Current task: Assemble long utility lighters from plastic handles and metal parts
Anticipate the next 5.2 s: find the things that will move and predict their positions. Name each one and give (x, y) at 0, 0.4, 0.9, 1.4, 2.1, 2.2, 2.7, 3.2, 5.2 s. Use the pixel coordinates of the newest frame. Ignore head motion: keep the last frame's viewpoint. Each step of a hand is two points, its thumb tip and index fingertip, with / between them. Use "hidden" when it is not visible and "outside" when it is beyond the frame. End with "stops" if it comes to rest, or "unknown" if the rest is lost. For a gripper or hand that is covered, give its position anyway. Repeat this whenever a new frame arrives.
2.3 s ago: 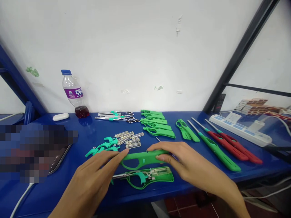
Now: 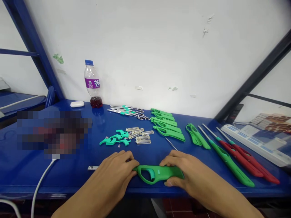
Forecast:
green utility lighter with metal tube: (146, 176) (147, 175) (147, 174) (147, 172) (148, 172) (149, 172) (151, 172) (151, 173) (149, 174)
green handle cover half: (159, 173) (159, 173) (158, 172) (158, 171) (160, 168) (160, 167) (167, 157) (168, 159) (162, 168)
left hand: (131, 168)/(137, 170) (130, 167)/(137, 172) (126, 168)/(138, 166) (131, 164)/(138, 168) (134, 166)/(142, 156) (134, 166)/(141, 155) (141, 165)/(147, 170) (134, 166)/(146, 169) unknown
right hand: (168, 182)/(159, 171) (167, 179)/(161, 172) (169, 176)/(161, 171) (166, 179)/(161, 171) (169, 174)/(163, 168) (170, 174)/(164, 168) (173, 166)/(168, 156) (174, 168)/(169, 159) (170, 176)/(164, 166)

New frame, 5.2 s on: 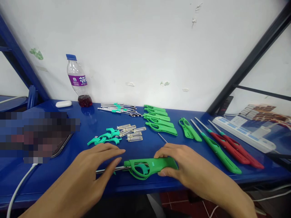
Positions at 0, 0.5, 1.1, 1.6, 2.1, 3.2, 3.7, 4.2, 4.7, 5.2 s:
green utility lighter with metal tube: (140, 171) (139, 171) (140, 171) (139, 171) (148, 157) (143, 162) (128, 164) stops
green handle cover half: (152, 165) (151, 166) (151, 168) (150, 166) (160, 157) (156, 161) (138, 161) (136, 161) stops
small screwdriver with purple and red handle: (165, 142) (165, 142) (165, 142) (165, 142) (165, 142) (165, 142) (165, 142) (171, 149) (184, 135) (160, 131)
right hand: (160, 172)/(155, 162) (159, 174)/(153, 165) (158, 173)/(155, 165) (159, 175)/(156, 164) (162, 165)/(162, 164) (155, 169)/(152, 167) (165, 143)/(166, 142) (174, 148)/(173, 152) (185, 136)/(183, 139) (150, 129)/(160, 139)

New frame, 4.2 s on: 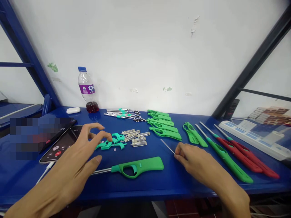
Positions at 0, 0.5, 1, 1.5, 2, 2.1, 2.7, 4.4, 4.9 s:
small screwdriver with purple and red handle: (176, 154) (187, 141) (164, 137) (129, 130) (128, 131) (128, 130) (132, 124) (172, 163) (169, 158)
left hand: (100, 151)/(111, 141) (112, 146)/(117, 145) (110, 144)/(113, 143) (103, 141)/(107, 140) (102, 142)/(107, 141) (103, 143)/(108, 142) (118, 173)/(124, 168) (120, 171)/(128, 161) (119, 170)/(126, 158)
right hand: (179, 154)/(178, 158) (189, 141)/(188, 144) (154, 134)/(164, 145) (126, 133)/(127, 136) (126, 135)/(128, 136) (125, 135)/(127, 134) (129, 128)/(130, 131) (161, 165)/(165, 173) (157, 160)/(162, 165)

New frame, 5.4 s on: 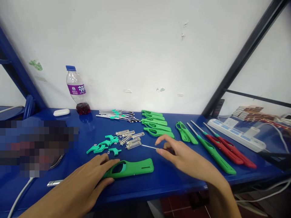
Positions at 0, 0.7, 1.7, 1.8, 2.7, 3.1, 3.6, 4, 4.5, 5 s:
green utility lighter with metal tube: (121, 170) (125, 170) stops
small screwdriver with purple and red handle: (163, 150) (161, 140) (158, 143) (157, 143) (156, 145) (155, 147) (158, 148) (156, 147) (160, 150) (161, 153)
left hand: (112, 176)/(118, 162) (138, 168)/(145, 161) stops
right hand: (157, 149)/(156, 149) (158, 140)/(155, 137) (153, 145)/(150, 145) (152, 145)/(151, 145) (156, 136)/(151, 135) (155, 140)/(148, 129) (160, 138)/(149, 130) (156, 140)/(145, 132) (158, 136)/(155, 138) (152, 142)/(151, 142)

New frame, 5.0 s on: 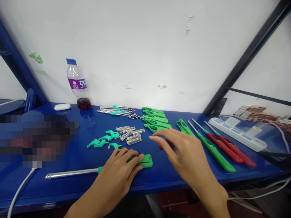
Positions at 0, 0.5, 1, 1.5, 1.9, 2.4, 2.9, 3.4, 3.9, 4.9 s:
small screwdriver with purple and red handle: (161, 148) (157, 141) (159, 144) (161, 146) (159, 145) (159, 145) (160, 149) (159, 149) (168, 133) (154, 145)
left hand: (140, 164)/(146, 157) (140, 164)/(146, 157) (140, 164)/(146, 157) (139, 164)/(146, 156) (139, 164)/(145, 158) (140, 166)/(146, 157) (140, 165)/(146, 157) (139, 164)/(147, 157) (139, 163)/(147, 157) (135, 179)/(157, 176)
right hand: (153, 137)/(152, 137) (150, 141)/(145, 130) (156, 146)/(147, 129) (165, 144)/(155, 124) (155, 138)/(154, 138) (158, 137)/(162, 146) (160, 133)/(178, 152) (155, 133)/(177, 152) (174, 121)/(184, 139) (156, 140)/(147, 155)

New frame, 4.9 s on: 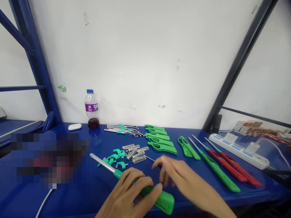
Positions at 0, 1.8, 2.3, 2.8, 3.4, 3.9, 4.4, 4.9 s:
green utility lighter with metal tube: (134, 185) hidden (230, 155) (234, 160) (224, 162) stops
green handle shell half: (186, 149) (186, 149) (186, 149) (186, 149) (186, 149) (183, 143) (193, 149) (173, 179)
green handle shell half: (193, 150) (193, 150) (193, 150) (193, 150) (193, 150) (188, 145) (198, 148) (184, 175)
left hand: (145, 194)/(164, 191) (135, 174)/(144, 167) (140, 175)/(144, 167) (139, 176)/(144, 167) (139, 172)/(141, 166) unknown

